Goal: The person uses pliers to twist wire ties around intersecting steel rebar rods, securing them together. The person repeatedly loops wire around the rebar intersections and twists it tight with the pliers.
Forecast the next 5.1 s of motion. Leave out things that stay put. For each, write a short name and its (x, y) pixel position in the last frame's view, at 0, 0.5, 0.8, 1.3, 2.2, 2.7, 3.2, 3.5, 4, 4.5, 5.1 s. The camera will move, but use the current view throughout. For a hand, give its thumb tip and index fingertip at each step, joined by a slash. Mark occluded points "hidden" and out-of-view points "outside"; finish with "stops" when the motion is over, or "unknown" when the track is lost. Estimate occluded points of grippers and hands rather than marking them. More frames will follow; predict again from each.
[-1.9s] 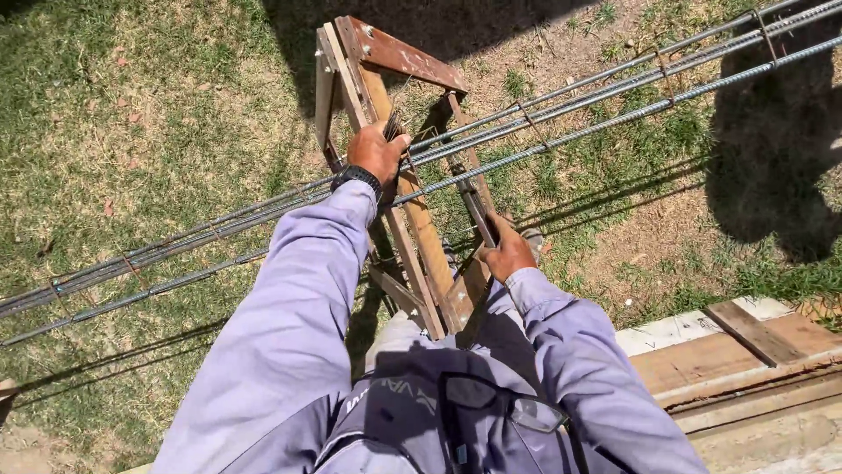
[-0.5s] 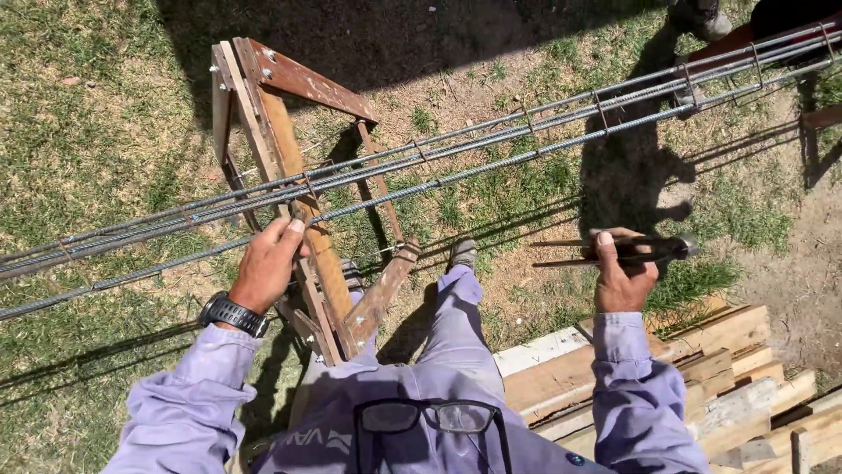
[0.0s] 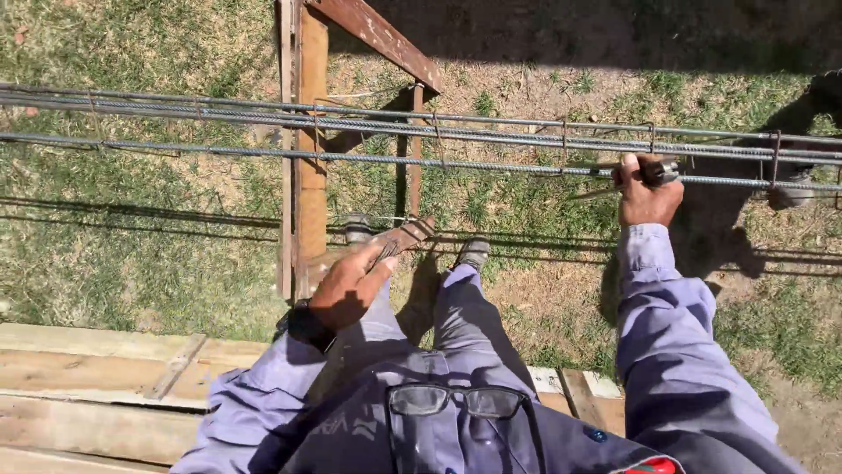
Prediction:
long steel pliers: (631, 176) (573, 172) stops
bundle of tie wires: (384, 254) (466, 254) (466, 282) (496, 288) (530, 301) (474, 279) (432, 263) (405, 226) hidden hidden hidden
single thin tie wire: hidden hidden hidden (532, 259) (585, 260) (574, 227) (464, 228) (432, 205) (433, 165) (423, 164) (433, 163)
left hand: (393, 261)/(386, 260) (456, 249)/(451, 270) (480, 243)/(505, 263) (523, 255)/(515, 300) (535, 314)/(539, 318) (500, 306)/(492, 324) (432, 269)/(439, 268) (412, 227)/(420, 227) (393, 222)/(399, 207) (412, 194)/(418, 174) (428, 172)/(433, 162)
right hand: (620, 157)/(631, 161) (495, 208)/(487, 205) (488, 216)/(486, 206) (534, 235)/(545, 235) (647, 222)/(642, 230) (618, 187)/(622, 195) (485, 184)/(488, 190) (446, 164)/(444, 167) (431, 151)/(435, 155) (423, 146)/(426, 151) (429, 143)/(438, 142)

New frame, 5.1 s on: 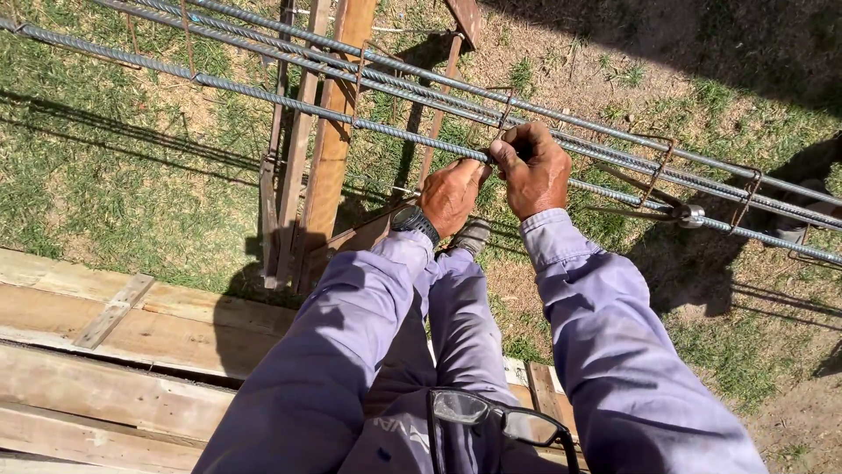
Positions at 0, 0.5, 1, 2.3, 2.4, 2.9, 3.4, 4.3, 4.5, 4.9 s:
left hand: (478, 169)/(483, 155) (470, 173)/(475, 164) (475, 178)/(471, 166) (470, 187)/(476, 169) (472, 185)/(476, 171) (477, 181)/(473, 176) (463, 184)/(463, 183) (465, 180)/(467, 174) (467, 178)/(473, 166) (469, 173)/(476, 166)
right hand: (496, 139)/(508, 140) (494, 156)/(495, 160) (487, 178)/(502, 160) (486, 157)/(483, 133) (491, 153)/(488, 129) (495, 147)/(499, 129) (490, 134)/(502, 135) (491, 135)/(502, 149) (491, 140)/(506, 139) (483, 154)/(493, 149)

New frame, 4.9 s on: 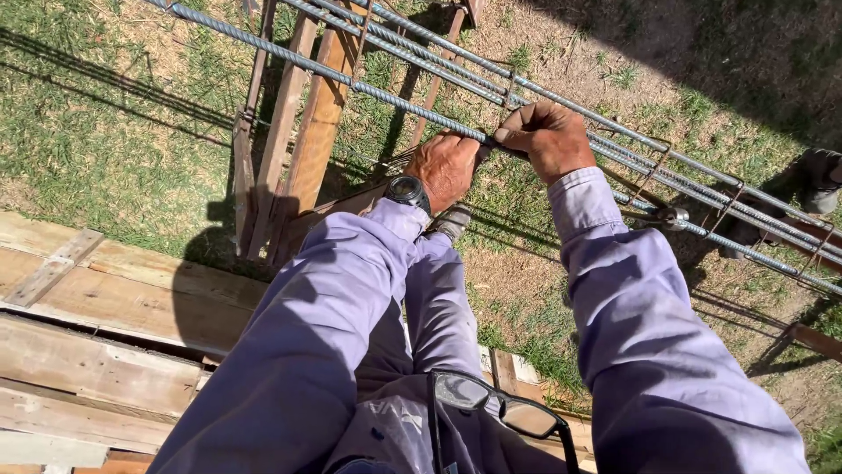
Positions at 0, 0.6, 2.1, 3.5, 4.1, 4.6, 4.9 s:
long steel pliers: (647, 209) (647, 209) (647, 209) (657, 205) outside (494, 258) (487, 249)
bundle of tie wires: hidden hidden hidden (418, 229) (419, 244) stops
left hand: (468, 153)/(475, 146) (472, 153)/(473, 148) (492, 157)/(497, 158) (479, 162)/(485, 150) (484, 164)/(481, 153) (480, 170)/(467, 156) (482, 170)/(462, 157)
right hand: (488, 133)/(499, 128) (476, 147)/(485, 147) (492, 135)/(488, 137) (651, 212)/(679, 201) outside (480, 270)/(479, 264) (471, 263)/(471, 252)

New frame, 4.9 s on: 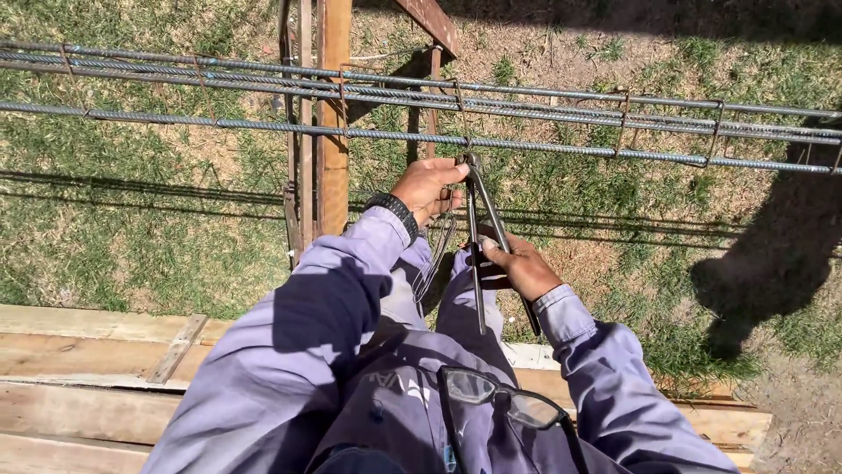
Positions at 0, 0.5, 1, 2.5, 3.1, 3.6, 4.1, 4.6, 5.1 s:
long steel pliers: (487, 230) (483, 227) (478, 217) (460, 217) (459, 224) (458, 227) (444, 216) (448, 216) (445, 209)
bundle of tie wires: (437, 250) (434, 256) (493, 226) hidden hidden (464, 266) hidden hidden hidden
left hand: (467, 168)/(453, 165) (466, 169)/(454, 166) (499, 187)/(479, 192) (499, 219)/(478, 232) (493, 213)/(480, 224) (507, 209)/(488, 228) (471, 228)/(462, 232) (474, 234)/(461, 231) (479, 229)/(443, 226)
right hand: (475, 245)/(480, 239) (478, 255)/(475, 268) (461, 278)/(483, 264) (430, 299)/(444, 306) (436, 301)/(443, 301) (438, 300)/(442, 296) (403, 298)/(404, 297) (402, 302)/(407, 295) (409, 288)/(417, 289)

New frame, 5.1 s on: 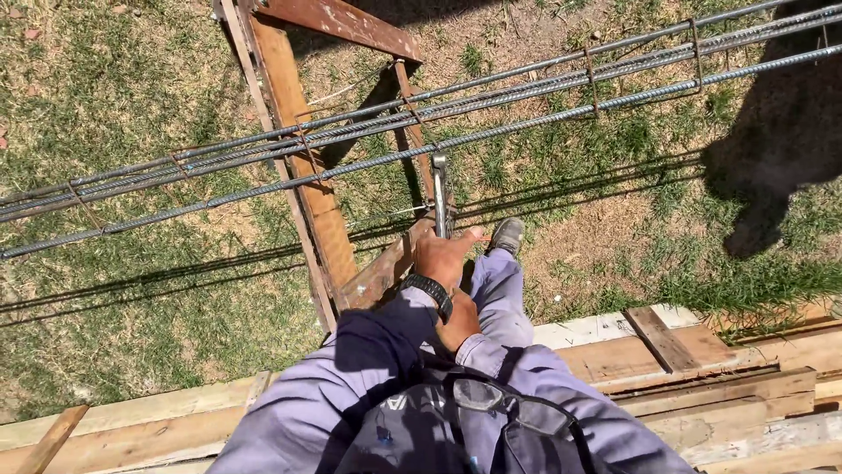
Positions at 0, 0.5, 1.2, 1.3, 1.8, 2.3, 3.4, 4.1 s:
long steel pliers: (441, 219) (441, 229) (452, 216) (455, 222) (466, 226) (501, 259) outside (819, 79)
bundle of tie wires: hidden (439, 275) hidden hidden hidden (504, 293) (501, 275) (443, 311)
left hand: (473, 231)/(441, 236) (467, 236)/(467, 251) (489, 231)/(467, 232) (488, 229)/(479, 237) (502, 219)/(495, 227) (506, 225)/(506, 249) (518, 278)/(507, 270) (463, 300)/(462, 297)
right hand: (429, 303)/(438, 302) (416, 322)/(419, 314) (468, 305)/(477, 301) (460, 318)/(477, 303) (492, 309)/(504, 295) (528, 315)/(539, 288) outside (811, 46)/(808, 44)

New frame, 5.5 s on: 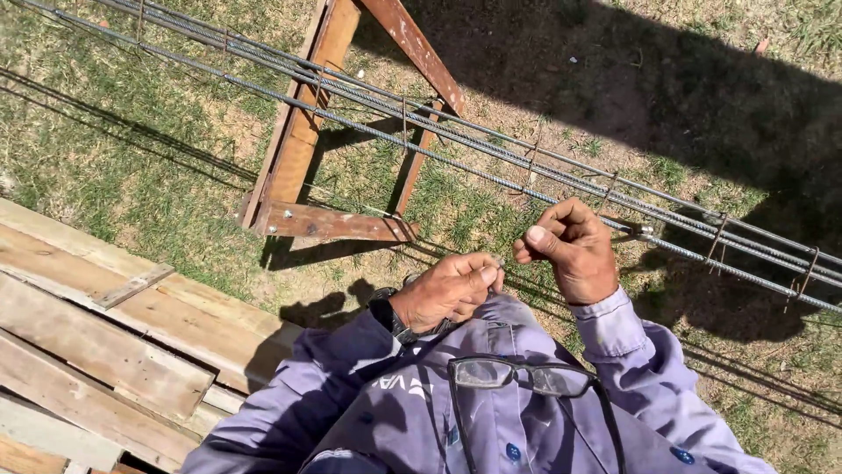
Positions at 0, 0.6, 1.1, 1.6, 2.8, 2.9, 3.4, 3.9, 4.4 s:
bundle of tie wires: (454, 309) (402, 306) (377, 312) (339, 284) (308, 349) (328, 349) (364, 351) (419, 277) (409, 300)
single thin tie wire: (508, 259) (417, 320) (463, 299) (456, 332) (395, 368) (407, 370) (456, 334) (494, 253) (524, 188)
left hand: (495, 268)/(501, 284) (426, 286)/(429, 282) (358, 307)/(379, 298) (345, 290)/(331, 277) (320, 361)/(325, 367) (336, 358)/(341, 363) (391, 365)/(384, 369) (428, 266)/(439, 261) (433, 230)/(442, 230)
right hand: (530, 231)/(543, 227) (442, 313)/(461, 308) (523, 278)/(533, 280) (482, 343)/(492, 335) (485, 385)/(479, 380) (493, 392)/(486, 384) (534, 320)/(527, 309) (533, 195)/(534, 190) (527, 182)/(528, 186)

